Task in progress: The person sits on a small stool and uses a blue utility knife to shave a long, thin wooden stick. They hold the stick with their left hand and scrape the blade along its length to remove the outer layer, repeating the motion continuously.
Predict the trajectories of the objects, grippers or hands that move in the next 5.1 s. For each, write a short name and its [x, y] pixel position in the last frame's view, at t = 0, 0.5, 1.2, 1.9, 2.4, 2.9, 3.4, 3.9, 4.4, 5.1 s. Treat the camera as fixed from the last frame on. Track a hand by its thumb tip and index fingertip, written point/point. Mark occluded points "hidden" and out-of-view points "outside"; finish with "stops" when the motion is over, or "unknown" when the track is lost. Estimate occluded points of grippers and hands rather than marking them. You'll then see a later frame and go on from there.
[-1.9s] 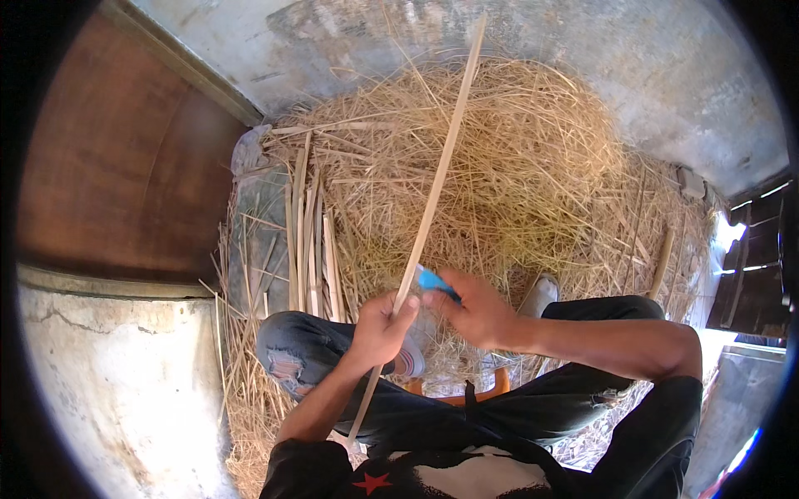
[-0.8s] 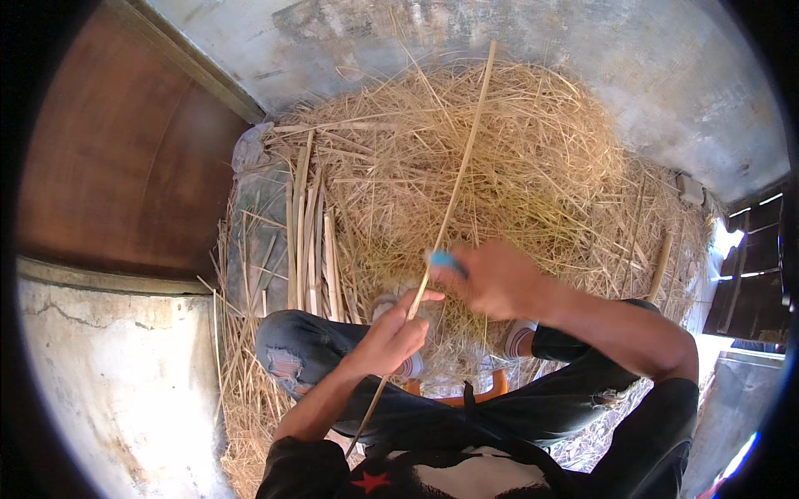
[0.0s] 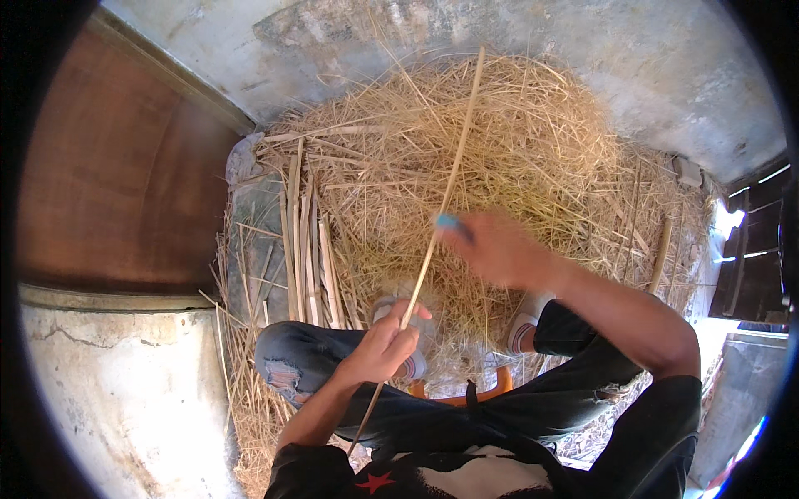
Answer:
long thin wooden stick: [432, 245] [435, 244] [490, 270] [456, 236] [432, 236] [430, 242] [457, 252] [434, 231] [410, 221] [394, 226]
blue utility knife: [454, 226] [454, 243] [624, 138] [475, 221] [444, 292] [445, 249] [525, 159] [530, 164] [451, 276] [450, 267]
left hand: [415, 333]/[426, 316] [408, 333]/[417, 313] [427, 365]/[440, 354] [424, 345]/[440, 335] [416, 328]/[429, 315] [410, 337]/[424, 327] [421, 353]/[433, 344] [411, 339]/[423, 329] [419, 331]/[408, 306] [422, 324]/[402, 303]
right hand: [444, 236]/[467, 242] [449, 250]/[471, 249] [618, 98]/[599, 114] [445, 259]/[477, 234] [431, 311]/[450, 291] [432, 259]/[461, 271] [515, 157]/[524, 176] [507, 167]/[524, 183] [453, 292]/[465, 268] [451, 285]/[468, 267]

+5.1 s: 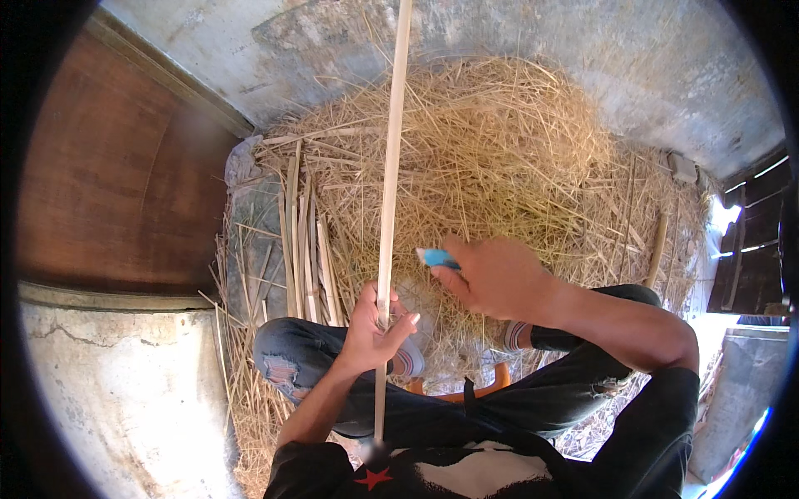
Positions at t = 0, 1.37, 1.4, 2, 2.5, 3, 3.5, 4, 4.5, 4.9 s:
long thin wooden stick: [387, 222] [365, 222] [363, 222] [384, 224] [387, 233] [384, 247] [373, 231] [387, 234] [429, 233] [435, 237]
blue utility knife: [442, 259] [444, 283] [444, 281] [432, 303] [427, 307] [444, 253] [430, 300] [449, 260] [430, 305] [447, 259]
left hand: [416, 318]/[396, 297] [398, 305]/[373, 277] [397, 305]/[373, 278] [413, 309]/[391, 281] [412, 312]/[391, 281] [409, 317]/[390, 291] [412, 306]/[388, 282] [412, 306]/[395, 289] [420, 316]/[415, 284] [419, 317]/[414, 285]
right hand: [443, 277]/[460, 260] [446, 297]/[458, 280] [446, 296]/[458, 278] [438, 316]/[453, 301] [431, 317]/[448, 302] [440, 267]/[459, 254] [433, 310]/[452, 294] [446, 272]/[463, 256] [429, 313]/[454, 297] [444, 268]/[460, 255]

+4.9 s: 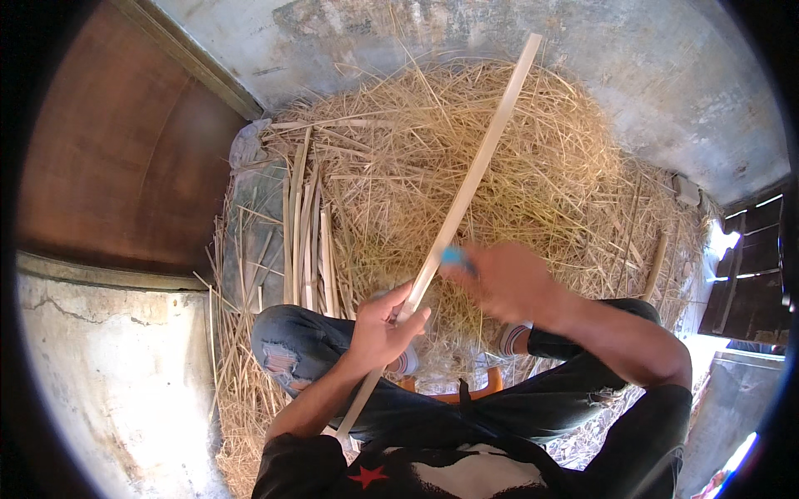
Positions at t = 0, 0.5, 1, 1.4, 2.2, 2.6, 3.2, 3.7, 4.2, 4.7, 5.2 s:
long thin wooden stick: [446, 237] [447, 245] [419, 225] [428, 235] [445, 231] [454, 236] [496, 263] [447, 286] [445, 272] [428, 263] [424, 273]
blue utility knife: [458, 259] [524, 161] [506, 202] [454, 268] [456, 247] [461, 258] [633, 151] [515, 178] [499, 185] [437, 300] [483, 204]
left hand: [424, 316]/[420, 284] [417, 325]/[421, 297] [417, 309]/[415, 290] [415, 302]/[425, 284] [417, 322]/[427, 293] [414, 328]/[426, 300] [427, 348]/[441, 322] [428, 326]/[440, 291] [424, 320]/[435, 285] [418, 315]/[419, 277] [416, 321]/[418, 283]
right hand: [455, 268]/[470, 256] [507, 166]/[522, 184] [481, 215]/[505, 217] [445, 284]/[459, 267] [461, 255]/[476, 249] [460, 264]/[487, 260] [634, 110]/[609, 125] [487, 189]/[502, 211] [462, 207]/[484, 216] [431, 309]/[451, 296] [465, 215]/[488, 216]

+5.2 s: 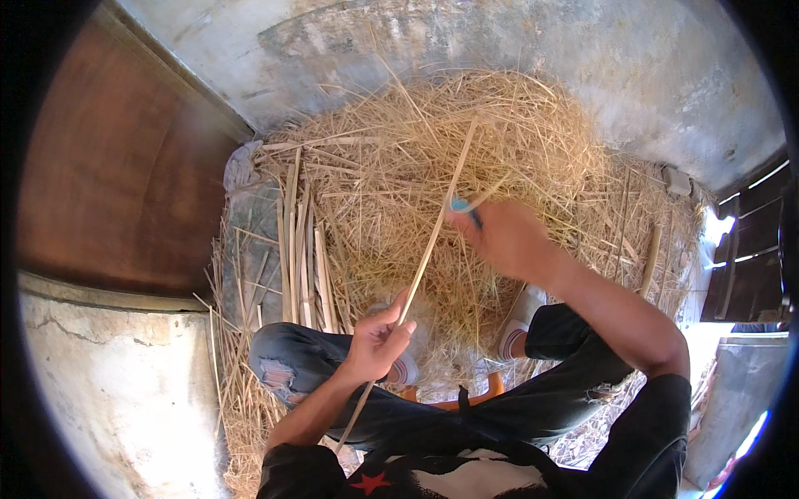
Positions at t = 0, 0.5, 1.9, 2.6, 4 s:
long thin wooden stick: [416, 282] [435, 288] [414, 280] [425, 273] [442, 284]
blue utility knife: [467, 211] [568, 116] [449, 246] [550, 185] hidden
left hand: [410, 329]/[410, 292] [420, 336]/[420, 299] [404, 325]/[405, 290] [400, 319]/[418, 291] [408, 329]/[431, 305]
right hand: [449, 223]/[473, 223] [550, 109]/[564, 144] [444, 252]/[464, 244] [549, 194]/[566, 193] [573, 108]/[565, 126]

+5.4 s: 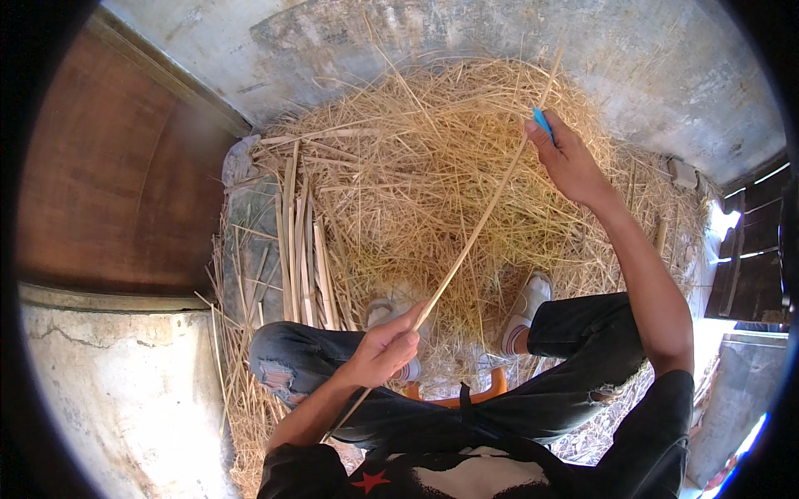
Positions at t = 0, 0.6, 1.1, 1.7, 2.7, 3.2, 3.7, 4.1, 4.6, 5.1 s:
long thin wooden stick: [463, 254] [470, 254] [473, 258] [442, 252] [432, 235] [433, 235] [434, 233] [443, 234] [441, 230] [429, 229]
blue utility knife: [544, 127] [571, 135] [572, 120] [490, 191] [452, 227] [453, 229] [438, 261] [447, 274] [443, 268] [440, 281]
left hand: [415, 338]/[427, 302] [416, 342]/[429, 307] [415, 342]/[427, 307] [404, 330]/[415, 299] [399, 327]/[411, 291] [400, 327]/[410, 290] [403, 325]/[412, 288] [409, 329]/[416, 290] [416, 324]/[408, 281] [416, 320]/[403, 279]
right hand: [529, 124]/[535, 140] [559, 115]/[571, 147] [554, 119]/[559, 131] [485, 179]/[503, 191] [444, 236]/[461, 237] [442, 246]/[463, 248] [429, 275]/[449, 273] [432, 286]/[450, 282] [426, 293]/[452, 296] [431, 298]/[446, 292]

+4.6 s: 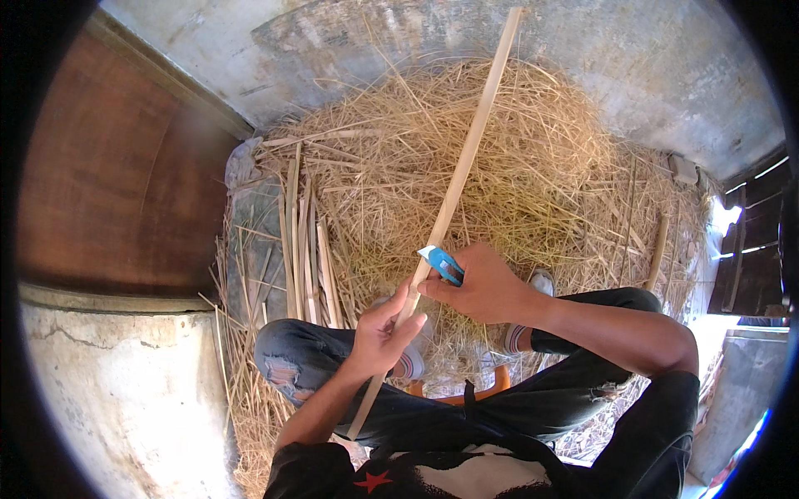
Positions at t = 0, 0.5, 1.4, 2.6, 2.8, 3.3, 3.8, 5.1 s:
long thin wooden stick: [441, 227] [429, 226] [432, 231] [446, 228] [431, 228] [394, 228] [371, 230] [434, 224]
blue utility knife: [443, 264] [440, 277] [469, 193] [435, 293] [447, 304] [440, 305] [440, 315] [461, 237]
left hand: [418, 320]/[409, 278] [417, 316]/[404, 276] [411, 323]/[403, 281] [416, 327]/[412, 284] [412, 322]/[405, 279] [409, 315]/[400, 285] [415, 316]/[388, 296] [425, 324]/[414, 282]
right hand: [427, 289]/[453, 292] [432, 293]/[447, 287] [453, 214]/[467, 216] [420, 307]/[459, 313] [429, 321]/[461, 315] [442, 322]/[450, 305] [451, 329]/[460, 313] [430, 250]/[444, 260]

